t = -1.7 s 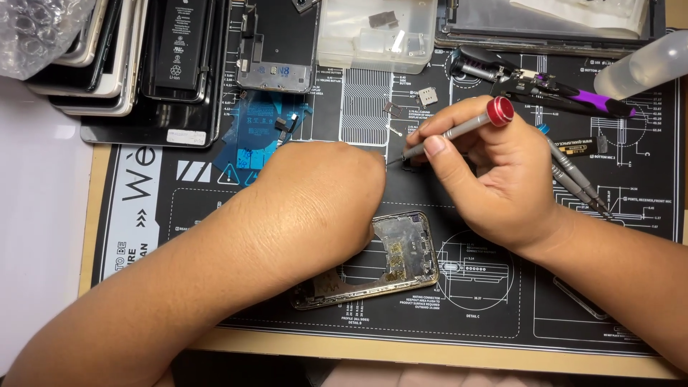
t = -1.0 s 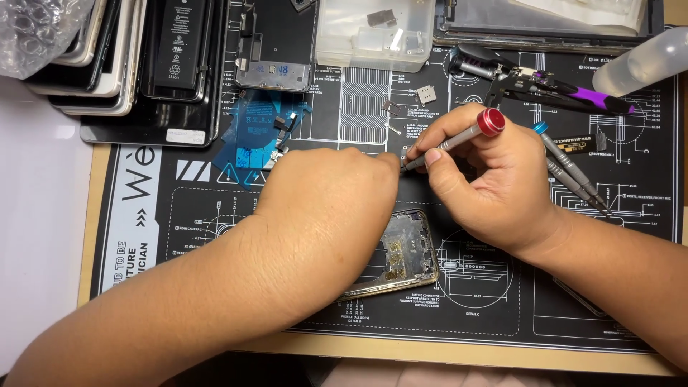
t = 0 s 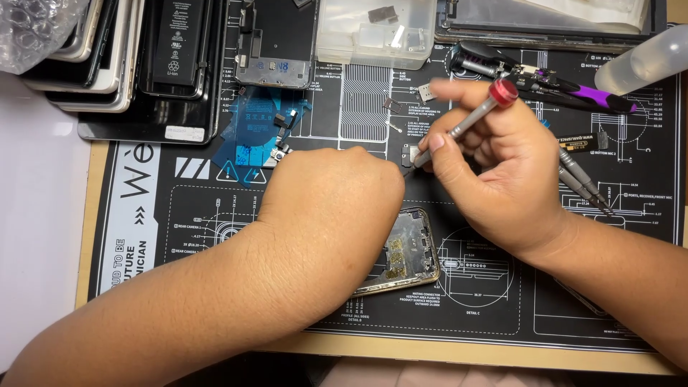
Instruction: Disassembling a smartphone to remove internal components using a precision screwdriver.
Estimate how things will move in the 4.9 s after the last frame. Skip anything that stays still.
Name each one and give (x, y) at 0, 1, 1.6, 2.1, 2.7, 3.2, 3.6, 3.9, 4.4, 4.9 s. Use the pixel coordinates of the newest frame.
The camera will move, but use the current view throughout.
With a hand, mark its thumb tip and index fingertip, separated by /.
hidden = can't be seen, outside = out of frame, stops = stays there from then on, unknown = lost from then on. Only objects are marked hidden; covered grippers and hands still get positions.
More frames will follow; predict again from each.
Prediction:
red-capped precision screwdriver: (461, 129) (439, 119) (438, 120) (445, 124) (497, 157) (501, 265) (417, 327) (404, 312) (399, 302) (398, 297)
open smartphone housing frame: (364, 256) (364, 256) (364, 256) (364, 256) (364, 256) (364, 262) (355, 261) (353, 259) stops
left hand: (348, 205)/(363, 217) (350, 209)/(363, 225) (349, 210)/(364, 222) (346, 213)/(360, 228) (355, 214)/(368, 202) (344, 213)/(362, 217) (336, 210)/(325, 225) stops
right hand: (433, 136)/(437, 88) (422, 133)/(455, 49) (420, 135)/(452, 53) (428, 135)/(469, 54) (471, 166)/(585, 122) (581, 318)/(456, 236) (413, 326)/(421, 326) outside/(412, 317) (438, 377)/(401, 306) (404, 371)/(405, 358)

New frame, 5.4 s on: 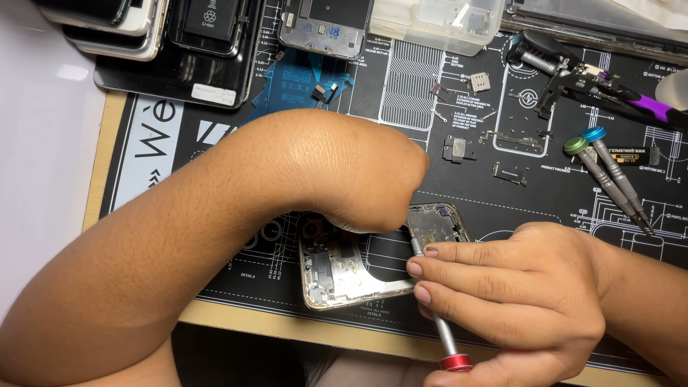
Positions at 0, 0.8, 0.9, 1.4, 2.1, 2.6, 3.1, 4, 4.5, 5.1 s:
left hand: (378, 200)/(358, 215) (373, 200)/(353, 216) (375, 198)/(354, 216) (373, 198)/(352, 216) (382, 223)/(366, 216) (379, 220)/(373, 218) (377, 209)/(376, 226) (376, 196)/(377, 229) (380, 198)/(373, 232) (378, 195)/(382, 228)
right hand: (433, 376)/(439, 362) (420, 373)/(416, 363) (424, 370)/(419, 362) (431, 338)/(408, 369) (453, 351)/(420, 369) (430, 328)/(416, 368) (449, 381)/(414, 368) (422, 320)/(424, 367) (429, 374)/(418, 367) (439, 373)/(423, 366)

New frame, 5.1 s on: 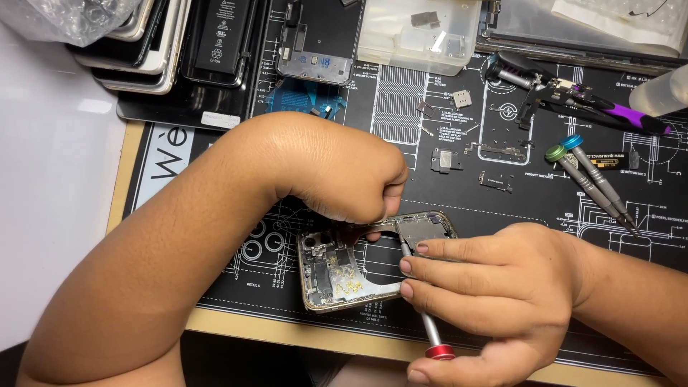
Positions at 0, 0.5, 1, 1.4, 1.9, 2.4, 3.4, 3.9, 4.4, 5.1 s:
red-capped precision screwdriver: (417, 290) (472, 318) (479, 134) (472, 136) (479, 132) (479, 134) (521, 221) (428, 304) (416, 302) (413, 300)
open smartphone housing frame: (380, 260) (376, 266) (377, 266) (376, 267) (376, 265) (376, 265) (388, 247) (380, 254) (377, 259) (376, 259)
left hand: (368, 204)/(374, 234) (350, 212)/(374, 226) (364, 212)/(377, 229) (364, 215)/(374, 231) (364, 214)/(376, 230) (366, 213)/(375, 231) (361, 202)/(368, 243) (362, 200)/(368, 241) (363, 204)/(363, 246) (360, 206)/(361, 246)
right hand: (428, 366)/(411, 359) (546, 381)/(460, 303) (486, 125)/(526, 71) (475, 129)/(513, 74) (484, 123)/(523, 69) (480, 122)/(524, 68) (498, 233)/(502, 209) (490, 383)/(434, 312) (470, 378)/(420, 312) (430, 379)/(414, 316)

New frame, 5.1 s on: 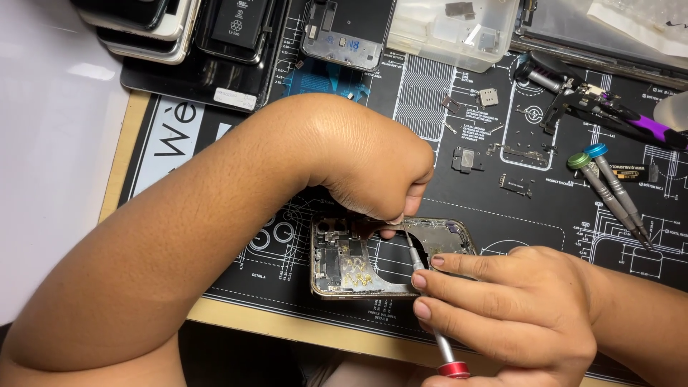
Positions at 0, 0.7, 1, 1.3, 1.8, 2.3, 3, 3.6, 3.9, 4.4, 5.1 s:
right hand: (444, 384)/(431, 318) (443, 384)/(434, 322) (440, 385)/(428, 317) (436, 385)/(424, 312) (430, 380)/(421, 347) (454, 379)/(425, 308) (407, 372)/(422, 308) (418, 376)/(423, 308) (425, 369)/(431, 303) (432, 349)/(427, 356) (421, 334)/(412, 361)

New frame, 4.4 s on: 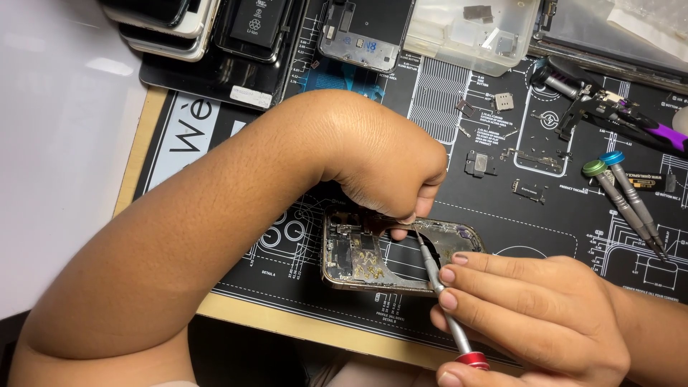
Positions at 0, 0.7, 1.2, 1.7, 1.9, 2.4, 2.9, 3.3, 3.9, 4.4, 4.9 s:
red-capped precision screwdriver: (443, 298) (439, 299) (438, 300) (435, 299) (435, 301) (438, 300) (437, 300) (433, 302) (432, 302) (430, 304) (426, 305)
left hand: (396, 196)/(388, 241) (394, 199)/(389, 241) (394, 197)/(388, 237) (397, 198)/(389, 242) (397, 197)/(393, 237) (396, 200)/(407, 228) (396, 197)/(409, 228) (395, 199)/(402, 231) (413, 202)/(409, 230) (386, 217)/(412, 226) (384, 209)/(409, 228)
right hand: (442, 353)/(438, 359) (431, 338)/(423, 364) (454, 382)/(424, 362) (435, 330)/(416, 368) outside/(414, 353) (444, 338)/(419, 370) (435, 374)/(420, 359) (463, 383)/(409, 363) (465, 385)/(411, 364) outside/(406, 359) outside/(419, 324)

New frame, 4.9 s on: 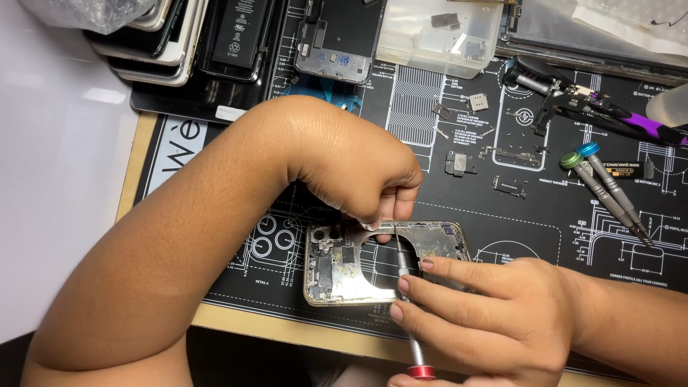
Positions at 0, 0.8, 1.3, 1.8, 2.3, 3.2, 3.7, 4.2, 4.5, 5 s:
red-capped precision screwdriver: (409, 302) (447, 333) (516, 315) (553, 223) (600, 144) (610, 115) (570, 138) (563, 210) (555, 199) (548, 181)
open smartphone housing frame: (387, 263) (399, 262) (419, 248) stops
tiny thin metal bracket: (443, 133) (443, 133) (443, 133) (443, 133) (443, 133) hidden hidden (486, 173) (483, 172) (496, 150)
left hand: (365, 212)/(394, 229) (376, 216)/(410, 227) (417, 185)/(432, 198) (450, 113)/(423, 104) (436, 112)/(409, 111) (441, 127)/(432, 130) (460, 155)/(476, 150) (505, 175)/(509, 139) (522, 133)/(523, 125) (510, 150)/(499, 154)
right hand: (445, 383)/(404, 321) (466, 360)/(459, 363) (514, 333)/(567, 385) (533, 225)/(606, 215) (592, 151)/outside (610, 115)/outside (553, 150)/(597, 88) (504, 172)/(514, 166) (516, 172)/(518, 165) (516, 151)/(518, 155)

